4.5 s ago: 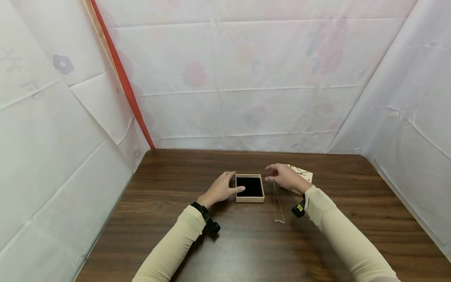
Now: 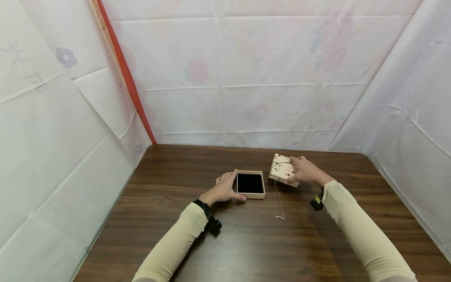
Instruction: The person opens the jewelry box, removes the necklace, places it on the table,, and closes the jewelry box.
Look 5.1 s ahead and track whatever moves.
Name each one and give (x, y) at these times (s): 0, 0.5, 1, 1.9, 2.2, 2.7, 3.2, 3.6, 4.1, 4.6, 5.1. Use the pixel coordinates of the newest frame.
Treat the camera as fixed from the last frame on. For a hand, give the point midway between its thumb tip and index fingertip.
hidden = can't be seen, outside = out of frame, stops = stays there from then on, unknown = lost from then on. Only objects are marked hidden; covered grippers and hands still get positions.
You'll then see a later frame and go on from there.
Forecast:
cream floral box lid: (285, 168) (276, 169) (268, 171) (256, 176) (253, 177) (251, 178) (250, 180) stops
right hand: (281, 170) (273, 169) (264, 172) (251, 177) (249, 178) (247, 180) (246, 181) (246, 181) (249, 180) (253, 182) (253, 181)

